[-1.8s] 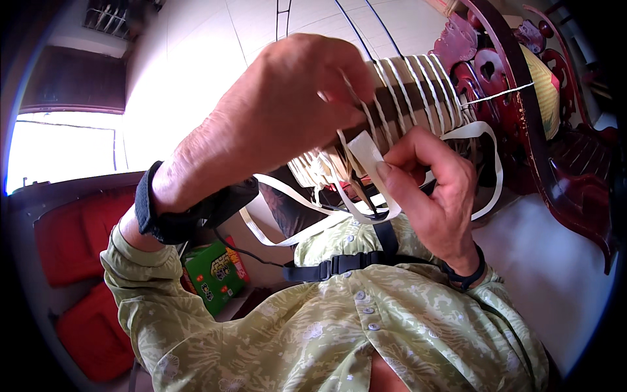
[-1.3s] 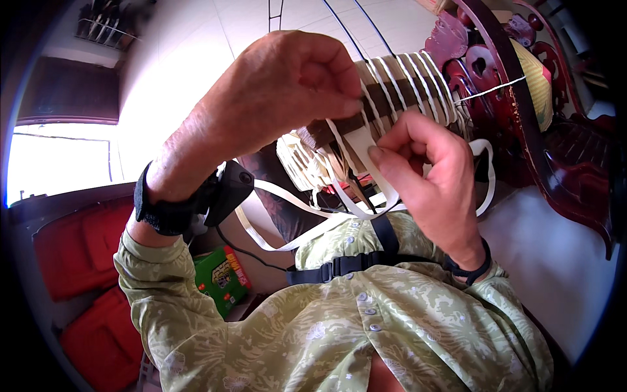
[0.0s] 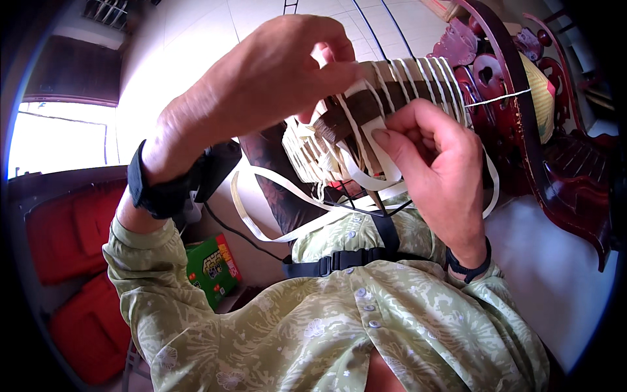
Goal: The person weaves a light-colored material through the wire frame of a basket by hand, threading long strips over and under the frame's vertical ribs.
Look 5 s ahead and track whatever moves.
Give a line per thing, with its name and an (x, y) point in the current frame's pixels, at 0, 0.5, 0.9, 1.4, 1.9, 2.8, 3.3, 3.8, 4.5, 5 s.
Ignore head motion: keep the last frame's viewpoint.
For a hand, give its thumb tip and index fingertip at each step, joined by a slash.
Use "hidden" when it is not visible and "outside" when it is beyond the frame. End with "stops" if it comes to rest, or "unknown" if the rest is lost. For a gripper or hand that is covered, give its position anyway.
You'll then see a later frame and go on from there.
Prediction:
wire-frame woven basket: (367, 113) (353, 126) (353, 140) (347, 143) (339, 140) (362, 143) (334, 138) (291, 92) (309, 124) (305, 140)
long cream weaving strip: (380, 149) (381, 134) (347, 88) (352, 82) (355, 73) (347, 65) (350, 54) (379, 29) (394, 151) (391, 159)
left hand: (360, 79)/(334, 79) (357, 70)/(341, 69) (333, 35)/(323, 34) (338, 23)/(333, 24) (341, 21)/(333, 33) (349, 146)/(351, 117) (361, 209)/(362, 182) (331, 128)/(356, 127) (300, 152)/(297, 172) (296, 182)/(277, 164)
right hand: (383, 132)/(391, 136) (372, 58)/(361, 52) (378, 72)/(364, 70) (378, 71)/(366, 72) (363, 82)/(363, 75) (362, 71)/(363, 65) (360, 71)/(360, 66) (397, 19)/(387, 15) (388, 159)/(380, 142) (395, 171)/(379, 152)

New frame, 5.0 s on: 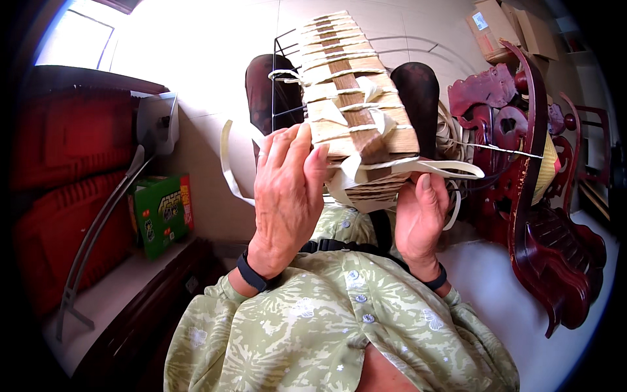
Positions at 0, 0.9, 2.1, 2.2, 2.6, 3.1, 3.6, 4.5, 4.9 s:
wire-frame woven basket: (348, 108) (367, 115) (372, 112) (372, 111) (370, 111) stops
long cream weaving strip: (431, 167) (433, 167) (433, 185) (433, 186) (432, 191) (432, 199) (450, 167) (461, 149) (443, 109)
left hand: (321, 148)/(306, 120) (337, 175)/(332, 148) (362, 164)/(340, 161) (362, 165)/(339, 162) (358, 169)/(337, 164) (346, 159)/(338, 161) (345, 157)/(341, 157) (375, 162)/(341, 152) (367, 152)/(342, 156)
right hand: (426, 179)/(414, 153) (423, 175)/(414, 161) (422, 182)/(423, 166) (422, 182)/(423, 166) (416, 184)/(414, 163) (412, 193)/(422, 171) (445, 174)/(449, 158) (502, 196)/(483, 166) (467, 171)/(458, 173)

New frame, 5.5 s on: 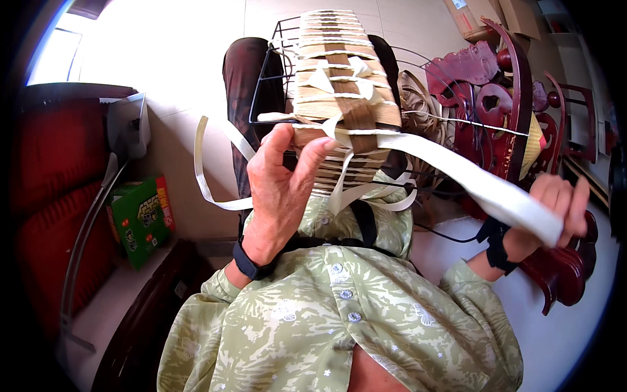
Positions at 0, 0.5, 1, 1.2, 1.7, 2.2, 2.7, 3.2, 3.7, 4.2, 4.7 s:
long cream weaving strip: (470, 178) (416, 208) (464, 135) (448, 148) (431, 147) (402, 146) (386, 147) (391, 151) (389, 141) (386, 150) (396, 132)
left hand: (327, 142)/(309, 140) (343, 144)/(316, 137) (320, 141)/(306, 131) (322, 144)/(309, 135) (323, 148)/(307, 136) (336, 142)/(309, 129) (339, 158)/(349, 132) (363, 148)/(348, 140) (351, 139)/(338, 133) (348, 147)/(334, 141) (352, 153)/(330, 127)
right hand: (574, 212)/(567, 194) (403, 165)/(403, 161) (521, 143)/(520, 141) (484, 135)/(482, 111) (452, 145)/(460, 147) (415, 145)/(423, 141) (399, 158)/(390, 140) (402, 153)/(407, 156) (404, 135)/(417, 138) (402, 144)/(413, 152) (408, 127)/(418, 130)

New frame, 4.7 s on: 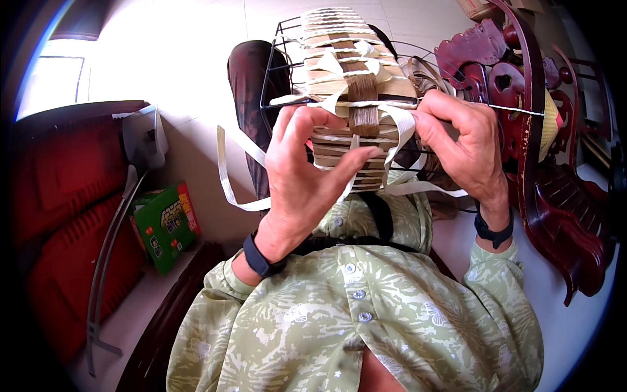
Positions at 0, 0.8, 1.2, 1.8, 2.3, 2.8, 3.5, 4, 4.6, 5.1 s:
wire-frame woven basket: (353, 96) (367, 94) (370, 97) (354, 92) (347, 97) (355, 96) (338, 89) (356, 93) (325, 91) (329, 91)
long cream weaving strip: (404, 122) (439, 123) (451, 96) (452, 108) (444, 114) (419, 136) (458, 110) (428, 131) (451, 108) (430, 94)
left hand: (361, 148)/(336, 124) (368, 144)/(354, 124) (335, 126)/(353, 102) (337, 154)/(329, 116) (328, 146)/(317, 125) (326, 134)/(321, 127) (302, 89)/(292, 86) (324, 110)/(312, 107) (277, 95)/(269, 90) (285, 80)/(272, 78)
right hand: (415, 117)/(426, 119) (470, 120)/(482, 130) (492, 91)/(491, 107) (561, 128)/(566, 134) (504, 109)/(502, 109) (461, 123)/(454, 104) (567, 153)/(560, 161) (452, 133)/(451, 124) (577, 191)/(579, 197) (432, 116)/(441, 93)

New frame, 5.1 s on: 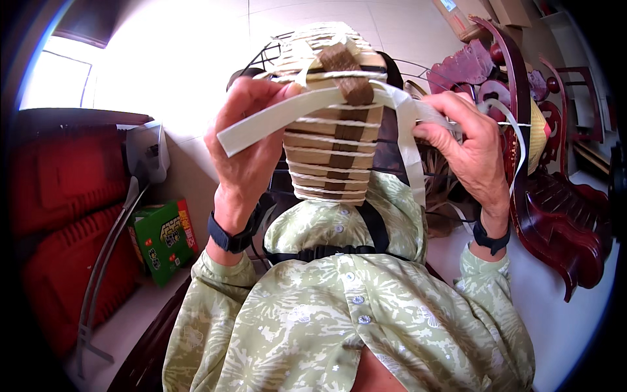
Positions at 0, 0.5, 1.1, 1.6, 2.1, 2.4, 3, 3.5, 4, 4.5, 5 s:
wire-frame woven basket: (331, 108) (327, 95) (228, 72) (299, 74) (291, 72) (291, 78) (291, 69) (285, 69) (283, 71) (289, 69) (301, 61)
long cream weaving strip: (416, 110) (494, 208) (360, 260) (362, 185) (357, 152) (350, 139) (346, 137) (355, 144) (352, 143) (353, 146) (356, 185)
left hand: (296, 97)/(285, 95) (287, 50)/(275, 55) (112, 71)/(110, 82) (313, 32)/(291, 48) (338, 157)/(300, 108) (315, 143)/(303, 117) (319, 119)/(295, 99) (319, 126)/(293, 107) (313, 124)/(289, 110) (313, 130)/(289, 114) (303, 136)/(279, 124)
right hand: (418, 128)/(426, 108) (525, 137)/(528, 124) (434, 89)/(436, 76) (345, 143)/(370, 133) (350, 143)/(359, 152) (346, 141)/(344, 152) (344, 151)/(351, 167) (355, 154)/(355, 169) (354, 157)/(355, 169) (355, 162)/(362, 170) (364, 155)/(374, 140)

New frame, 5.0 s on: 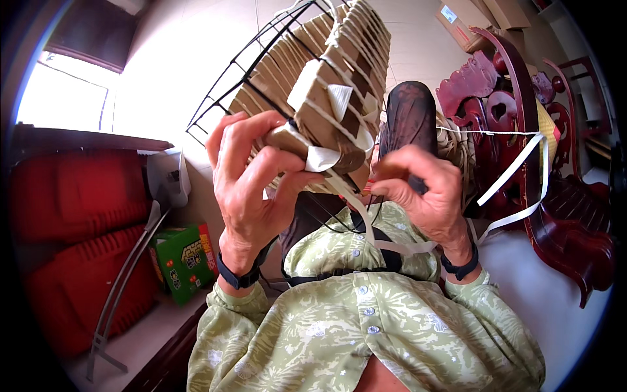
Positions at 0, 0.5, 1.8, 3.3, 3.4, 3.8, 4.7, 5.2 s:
wire-frame woven basket: (309, 103) (321, 94) (303, 83) (319, 82) (317, 84) (315, 86) (330, 93) (339, 100)
long cream weaving strip: (364, 216) (340, 193) (361, 203) (366, 199) (365, 200) (361, 201) (361, 188) (371, 179)
left hand: (315, 172)/(292, 163) (313, 178)/(287, 168) (337, 124)/(322, 121) (345, 160)/(333, 122) (345, 162)/(333, 122) (344, 172)/(328, 125) (329, 170)/(327, 118) (344, 160)/(348, 107)
right hand: (372, 187)/(380, 172) (346, 170)/(359, 152) (377, 158)/(386, 135) (384, 146)/(374, 134) (383, 146)/(372, 134) (384, 149)/(376, 139) (355, 200)/(383, 187) (365, 189)/(386, 176)

